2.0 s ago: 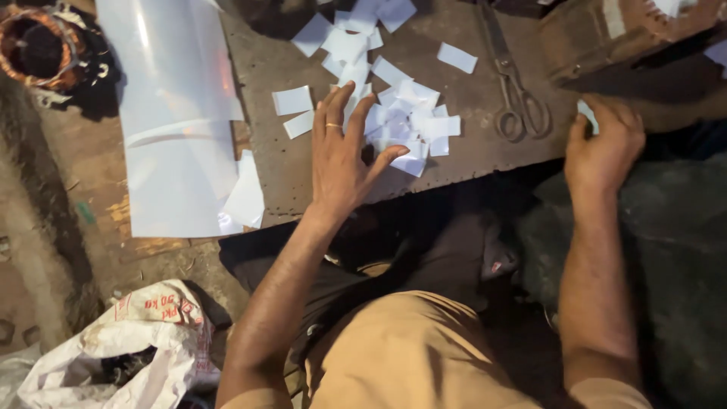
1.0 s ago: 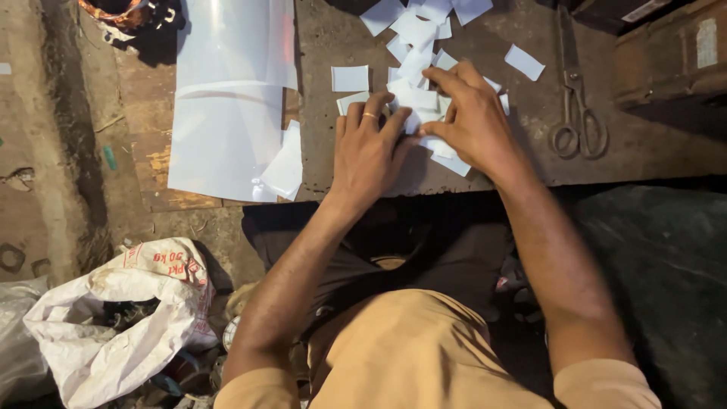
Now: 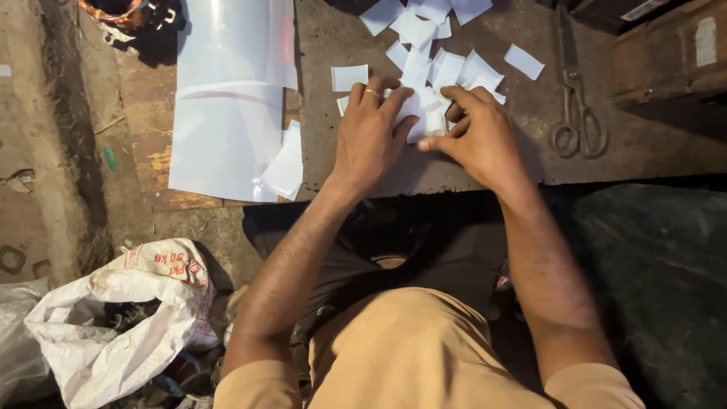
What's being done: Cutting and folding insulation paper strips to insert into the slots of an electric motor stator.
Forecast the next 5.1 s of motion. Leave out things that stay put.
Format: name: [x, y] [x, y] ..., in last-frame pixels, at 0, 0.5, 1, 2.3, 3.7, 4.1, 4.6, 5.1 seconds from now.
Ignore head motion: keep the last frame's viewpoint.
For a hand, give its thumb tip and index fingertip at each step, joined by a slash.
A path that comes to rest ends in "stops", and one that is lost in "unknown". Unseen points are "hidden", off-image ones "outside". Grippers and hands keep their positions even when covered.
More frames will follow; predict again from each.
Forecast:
left hand: [411, 121]/[408, 90] [409, 132]/[411, 121] [410, 136]/[412, 98] [417, 117]/[415, 92] [422, 121]/[421, 108] stops
right hand: [422, 147]/[443, 91] [423, 143]/[432, 84] [416, 132]/[427, 102] unknown

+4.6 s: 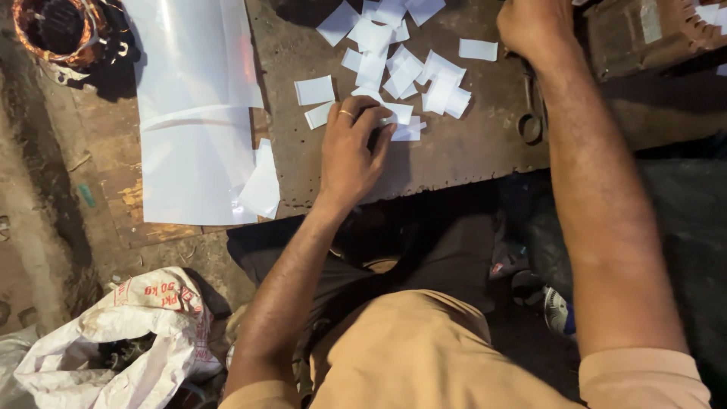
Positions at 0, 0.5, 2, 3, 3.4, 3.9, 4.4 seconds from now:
narrow folded white paper piece: [319, 115] [319, 115] [340, 114] [321, 135] [328, 150] [397, 186] hidden
white insulation paper piece: hidden hidden hidden [377, 152] [386, 172] [409, 186] [403, 197]
left hand: [391, 127]/[387, 114] [392, 127]/[389, 113] [345, 123]/[341, 103] [318, 148]/[305, 129] [327, 161]/[317, 153] [389, 192]/[395, 181] [394, 201]/[392, 182]

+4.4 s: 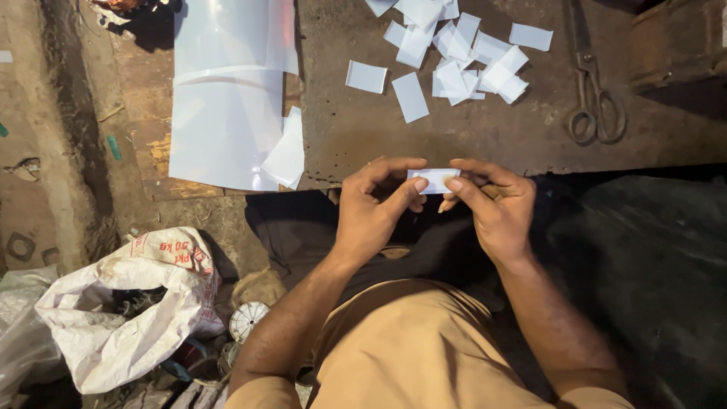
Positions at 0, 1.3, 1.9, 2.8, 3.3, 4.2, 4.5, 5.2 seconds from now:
narrow folded white paper piece: hidden hidden hidden hidden [395, 148] [423, 171] [435, 178] hidden
white insulation paper piece: [433, 181] [439, 187] [434, 180] [429, 184] [481, 53] hidden hidden hidden
white insulation paper piece: [410, 98] [410, 98] [410, 98] [410, 98] [410, 98] [449, 163] [462, 156] [436, 176]
left hand: [423, 183]/[423, 163] [423, 191]/[426, 183] [415, 177]/[430, 168] [444, 192]/[430, 164] [392, 154]/[389, 148] [416, 173]/[426, 161] [420, 182]/[428, 172] [422, 180]/[423, 158]
right hand: [455, 182]/[454, 164] [451, 182]/[455, 180] [453, 176]/[459, 174] [449, 184]/[452, 181] [480, 69]/[486, 64] [463, 161]/[467, 148] [469, 153]/[473, 142] [456, 179]/[457, 161]

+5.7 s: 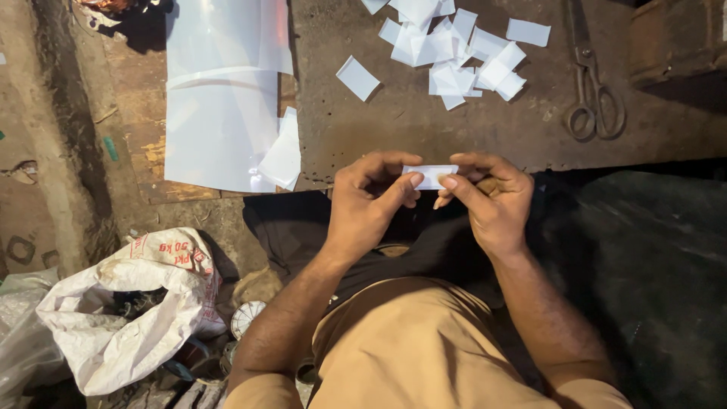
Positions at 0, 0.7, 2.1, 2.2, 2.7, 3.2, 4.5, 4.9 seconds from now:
narrow folded white paper piece: hidden hidden hidden hidden [402, 142] [384, 119] [382, 124] hidden
white insulation paper piece: [431, 177] [435, 180] [438, 184] [438, 185] [430, 180] [461, 20] stops
white insulation paper piece: hidden hidden hidden hidden hidden [452, 80] [432, 155] [447, 168]
left hand: [417, 178]/[417, 161] [423, 181]/[423, 172] [424, 178]/[422, 181] [426, 179]/[420, 181] [392, 145]/[392, 145] [380, 125]/[376, 116] [376, 130]/[375, 118] [424, 182]/[430, 172]
right hand: [450, 180]/[454, 159] [453, 182]/[450, 175] [452, 183]/[457, 183] [453, 183]/[458, 183] [451, 176]/[452, 172] [453, 101]/[453, 90] [432, 188]/[431, 174] [466, 164]/[469, 146]

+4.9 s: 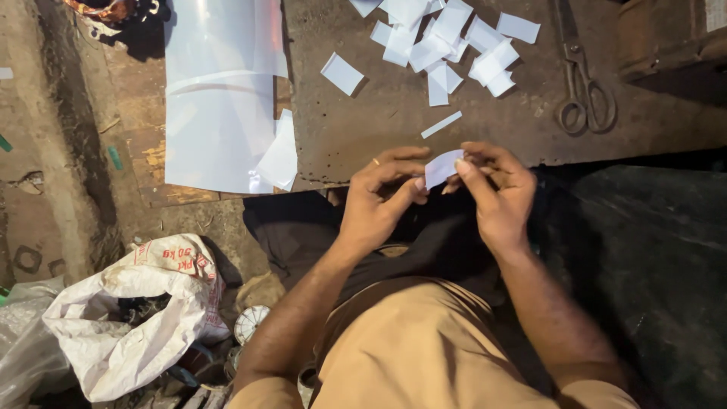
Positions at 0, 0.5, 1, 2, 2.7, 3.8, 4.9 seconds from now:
white insulation paper piece: [443, 168] [435, 168] [434, 180] [438, 186] [439, 186] [437, 188] hidden
left hand: [420, 182]/[426, 172] [416, 173]/[422, 164] [424, 183]/[425, 163] [424, 185]/[426, 179] [421, 184]/[430, 176] [426, 184]/[419, 187] [359, 121]/[350, 126]
right hand: [462, 164]/[465, 146] [455, 174]/[454, 150] [458, 178]/[457, 161] [451, 187]/[449, 180] [457, 182]/[460, 179] [451, 187]/[455, 185] [480, 83]/[514, 57]

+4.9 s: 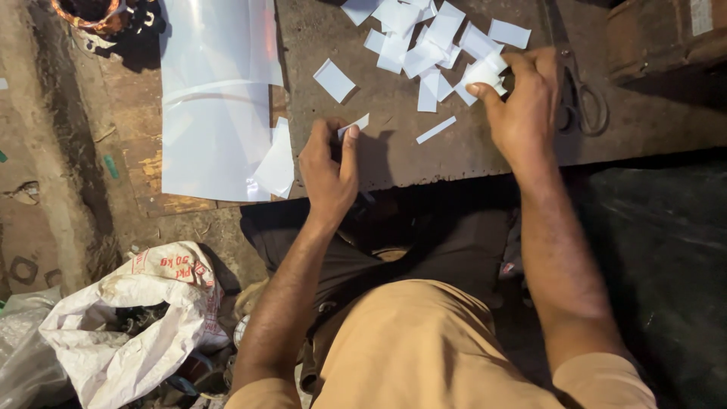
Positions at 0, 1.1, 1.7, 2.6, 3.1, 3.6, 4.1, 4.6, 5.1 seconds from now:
white paper rectangle: [509, 34] [509, 34] [509, 34] [509, 34] [509, 34] [509, 34] [482, 46] hidden hidden
bunch of folded white paper pieces: [483, 75] [464, 40] [425, 46] hidden hidden hidden hidden hidden hidden
small stack of white paper pieces: hidden hidden hidden [470, 39] [470, 39] [470, 39] [457, 52] [407, 18] [409, 65]
left hand: [353, 127]/[345, 131] [356, 126]/[345, 130] [354, 127]/[345, 129] [363, 121]/[354, 115] [363, 120]/[353, 105] [365, 120]/[355, 106] [358, 121]/[350, 109] [345, 116]/[335, 96] [330, 95]/[319, 71]
right hand: [472, 88]/[504, 61] [457, 54]/[465, 33] [413, 68]/[414, 33] [663, 4]/outside outside unknown

